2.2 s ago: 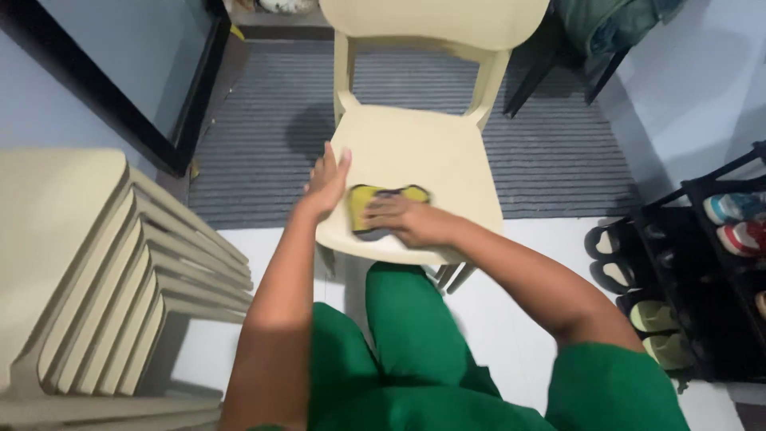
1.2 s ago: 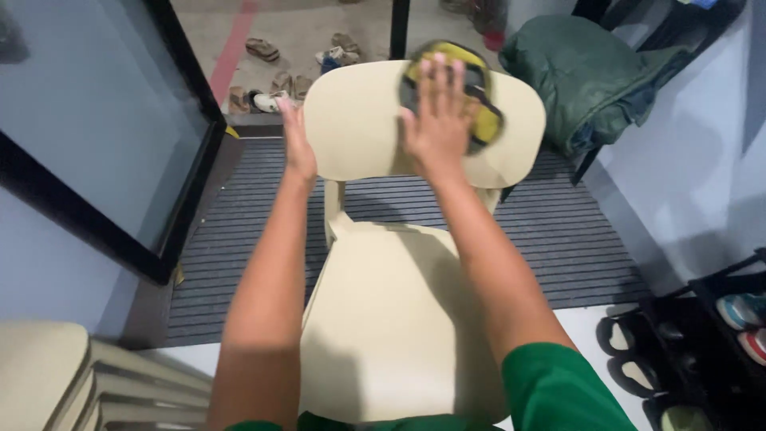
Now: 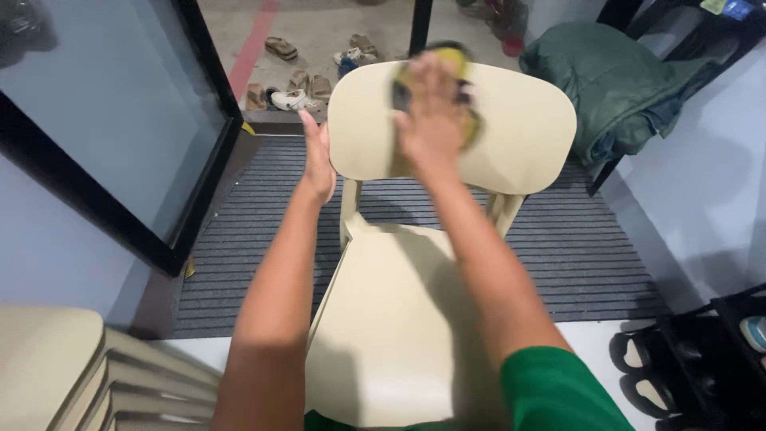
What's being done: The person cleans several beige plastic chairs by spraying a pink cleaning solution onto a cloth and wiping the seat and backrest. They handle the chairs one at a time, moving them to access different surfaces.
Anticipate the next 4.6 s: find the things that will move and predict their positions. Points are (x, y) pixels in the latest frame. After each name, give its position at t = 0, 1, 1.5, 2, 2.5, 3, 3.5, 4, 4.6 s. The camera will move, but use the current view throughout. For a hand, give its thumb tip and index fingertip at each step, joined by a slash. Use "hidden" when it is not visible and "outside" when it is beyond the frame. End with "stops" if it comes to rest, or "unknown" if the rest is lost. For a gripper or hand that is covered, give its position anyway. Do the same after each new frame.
yellow and gray cloth: (438, 96) (498, 154) (392, 118) (371, 116) (355, 221) (387, 258) (491, 255) (510, 264) (497, 242)
left hand: (301, 114)/(354, 107) (326, 116)/(347, 115) (327, 117)/(346, 115) (306, 115)/(352, 119) (324, 134)/(336, 128) (330, 192)/(339, 187) (435, 237)/(429, 237) (477, 262)/(464, 251) (484, 268)/(463, 256)
right hand: (396, 118)/(415, 70) (467, 177)/(470, 135) (385, 153)/(388, 105) (355, 155)/(354, 116) (356, 245)/(338, 234) (369, 286)/(353, 268) (472, 273)/(467, 261) (523, 252)/(513, 243) (503, 240)/(497, 229)

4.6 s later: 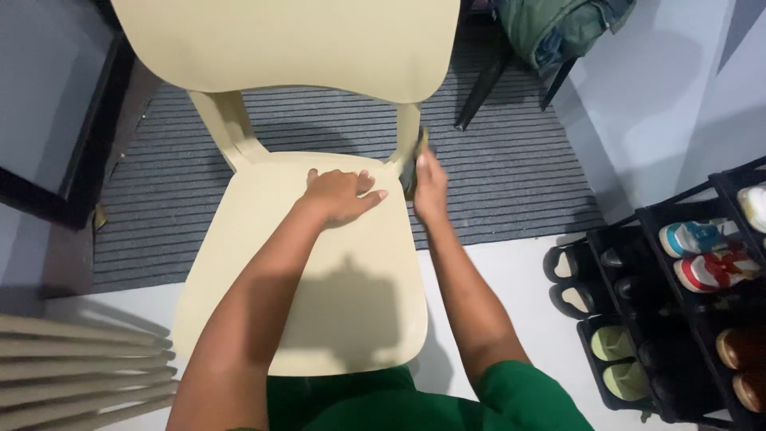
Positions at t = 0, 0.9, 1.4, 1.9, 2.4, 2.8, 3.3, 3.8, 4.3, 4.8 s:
yellow and gray cloth: (415, 165) (357, 187) (324, 179) (298, 209) (277, 307) (394, 259) outside hidden hidden hidden
left hand: (383, 196)/(369, 184) (232, 208)/(208, 188) (213, 250)/(194, 227) (177, 260)/(142, 231) (167, 259)/(184, 237) (196, 306)/(190, 293) outside unknown
right hand: (420, 163)/(416, 151) (318, 219)/(315, 181) (284, 216)/(279, 174) (272, 255)/(248, 220) (237, 352)/(214, 309) (342, 270)/(345, 233) outside unknown

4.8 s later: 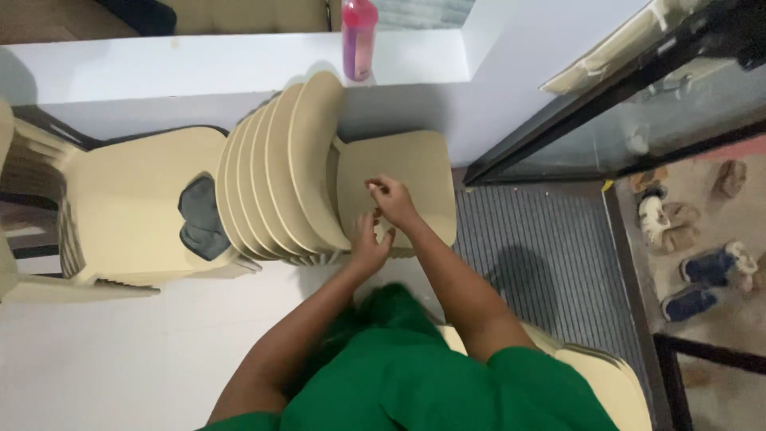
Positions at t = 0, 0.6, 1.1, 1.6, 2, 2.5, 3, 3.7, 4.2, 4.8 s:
beige plastic chair: (385, 186) (379, 200) (380, 209) (402, 187) (436, 181) (491, 201) (516, 253) outside outside outside
left hand: (390, 229)/(378, 210) (368, 228)/(346, 244) (374, 233)/(359, 253) (384, 217)/(376, 233) (418, 243)/(419, 237) (446, 257)/(448, 252) (427, 316)/(440, 305) outside outside (533, 389)/(525, 393)
right hand: (372, 186)/(366, 182) (379, 167)/(372, 149) (378, 160)/(368, 138) (395, 136)/(384, 125) (425, 121)/(419, 114) (501, 125)/(497, 118) (566, 167)/(562, 154) outside outside outside

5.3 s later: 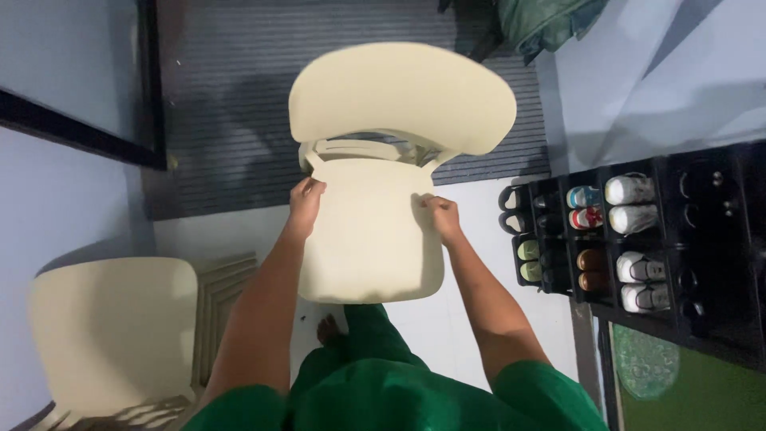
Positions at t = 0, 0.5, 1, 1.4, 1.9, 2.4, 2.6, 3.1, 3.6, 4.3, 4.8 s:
yellow and gray cloth: outside outside outside outside outside outside outside outside outside (362, 247) (359, 225)
pink spray bottle: outside outside outside outside outside outside outside outside outside (385, 222) (407, 216)
left hand: (323, 186)/(324, 189) (328, 186)/(327, 186) (301, 226)/(302, 224) (52, 359)/(48, 352) outside outside outside outside outside (367, 263)/(357, 250) (361, 242)/(355, 228)
right hand: (429, 201)/(421, 206) (415, 197)/(408, 196) (314, 233)/(309, 218) (76, 364)/(53, 347) outside outside outside outside outside (365, 220)/(367, 172) (389, 210)/(406, 171)

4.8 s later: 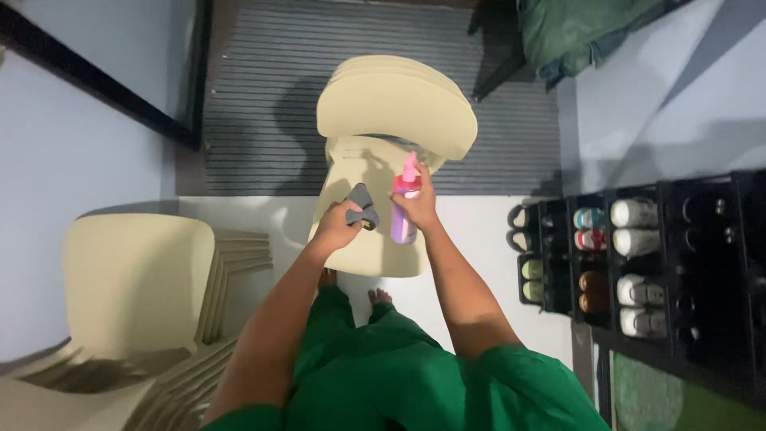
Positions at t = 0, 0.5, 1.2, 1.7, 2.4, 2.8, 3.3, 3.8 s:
yellow and gray cloth: (361, 207) (335, 220) (351, 263) (339, 282) (246, 356) outside outside outside
pink spray bottle: (406, 201) (386, 266) (406, 248) (399, 305) (283, 360) outside outside outside
left hand: (362, 224)/(358, 210) (336, 239)/(333, 226) (355, 281)/(348, 267) (343, 300)/(337, 287) (267, 363)/(254, 350) outside outside outside
right hand: (391, 196)/(410, 163) (371, 266)/(371, 238) (390, 241)/(393, 214) (383, 299)/(382, 271) (294, 331)/(297, 292) outside outside outside

